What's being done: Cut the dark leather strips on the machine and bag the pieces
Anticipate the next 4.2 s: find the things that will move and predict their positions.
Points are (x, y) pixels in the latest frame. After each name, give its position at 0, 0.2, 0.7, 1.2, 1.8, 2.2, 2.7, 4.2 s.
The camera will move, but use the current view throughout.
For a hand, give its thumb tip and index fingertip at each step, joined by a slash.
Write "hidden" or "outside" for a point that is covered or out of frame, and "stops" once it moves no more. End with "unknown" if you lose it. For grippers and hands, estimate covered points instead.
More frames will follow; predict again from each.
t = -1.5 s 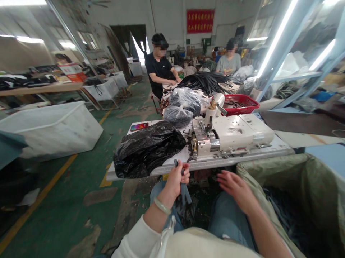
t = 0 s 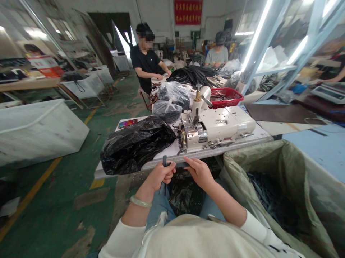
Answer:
small bunch of dark leather strips: (164, 171) (165, 170) (169, 175) (164, 173) (168, 161) (162, 164) (164, 169) (161, 167)
dark leather strip: (181, 165) (184, 161) (198, 133) (190, 148) (179, 171) (173, 171) (178, 170) hidden
left hand: (177, 163)/(173, 171) (177, 160)/(174, 169) (181, 166)/(183, 171) (176, 165)/(177, 170) (174, 153)/(178, 154) (170, 155)/(174, 156) (175, 158)/(176, 164) (157, 152)/(176, 163)
right hand: (186, 167)/(182, 157) (187, 166)/(185, 156) (196, 132)/(197, 139) unknown

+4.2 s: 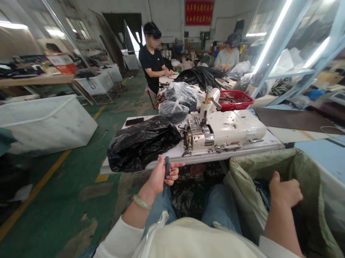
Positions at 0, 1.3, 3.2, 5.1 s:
small bunch of dark leather strips: (167, 169) (162, 176) (174, 170) (203, 137)
left hand: (163, 153)/(181, 166) (171, 159)/(173, 160) (161, 148)/(180, 150) (166, 181)/(170, 182)
right hand: (275, 168)/(278, 170) (191, 169)/(186, 169) (258, 173)/(253, 176) (201, 135)/(203, 141)

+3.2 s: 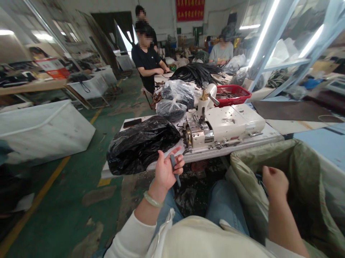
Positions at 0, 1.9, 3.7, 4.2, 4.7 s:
black plastic bag: (142, 145) (142, 145) (103, 179) (192, 190) (264, 222)
small bunch of dark leather strips: (175, 170) (202, 134) hidden hidden hidden
left hand: (161, 149)/(180, 149) (168, 181)/(172, 182) unknown
right hand: (259, 166)/(255, 170) (201, 133)/(202, 138) (148, 168)/(159, 137) (228, 205)/(222, 198) outside

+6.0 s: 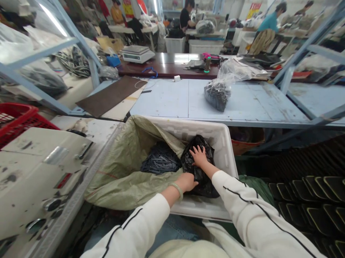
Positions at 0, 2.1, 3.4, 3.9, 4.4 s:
handful of dark leather pieces: hidden (160, 161) (159, 158) (152, 156) (145, 153)
left hand: (199, 184)/(194, 183) (190, 183)/(194, 177) (161, 163)/(155, 156) (156, 157)/(154, 155) (149, 160)/(145, 156)
right hand: (193, 164)/(190, 150) (185, 153)/(186, 150) (158, 161)/(167, 156) unknown

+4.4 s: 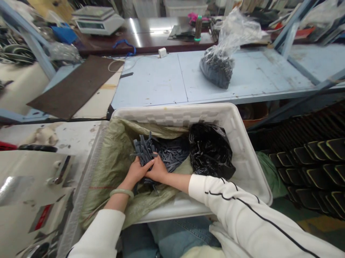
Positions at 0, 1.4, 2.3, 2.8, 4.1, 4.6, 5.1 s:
handful of dark leather pieces: (146, 154) (161, 169) (161, 177) hidden hidden hidden hidden
dark leather strip: hidden hidden (208, 158) (212, 171) (218, 188) (185, 216) outside
dark leather strip: hidden hidden (212, 158) hidden (181, 193) (171, 243) outside
left hand: (152, 161)/(146, 157) (158, 168)/(153, 161) (207, 181)/(210, 177) (200, 185)/(201, 182) (193, 189)/(186, 183) (184, 234)/(182, 242) outside
right hand: (143, 173)/(149, 154) (206, 156)/(207, 156) (211, 154)/(212, 157) (222, 162)/(217, 161) (216, 187)/(210, 186) (184, 237)/(177, 224) outside

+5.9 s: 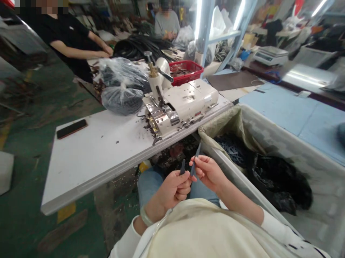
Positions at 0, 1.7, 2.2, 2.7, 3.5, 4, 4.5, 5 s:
dark leather strip: (195, 160) (164, 115) (164, 115) (179, 111) hidden hidden hidden hidden
dark leather strip: (182, 170) hidden hidden hidden (167, 159) (162, 162) (165, 154) (164, 114)
right hand: (195, 160)/(192, 162) (165, 117)/(168, 124) (163, 115)/(165, 119) (180, 112)/(178, 118) (169, 165)/(169, 170) (167, 165)/(162, 171) (162, 153)/(161, 155) (163, 114)/(166, 119)

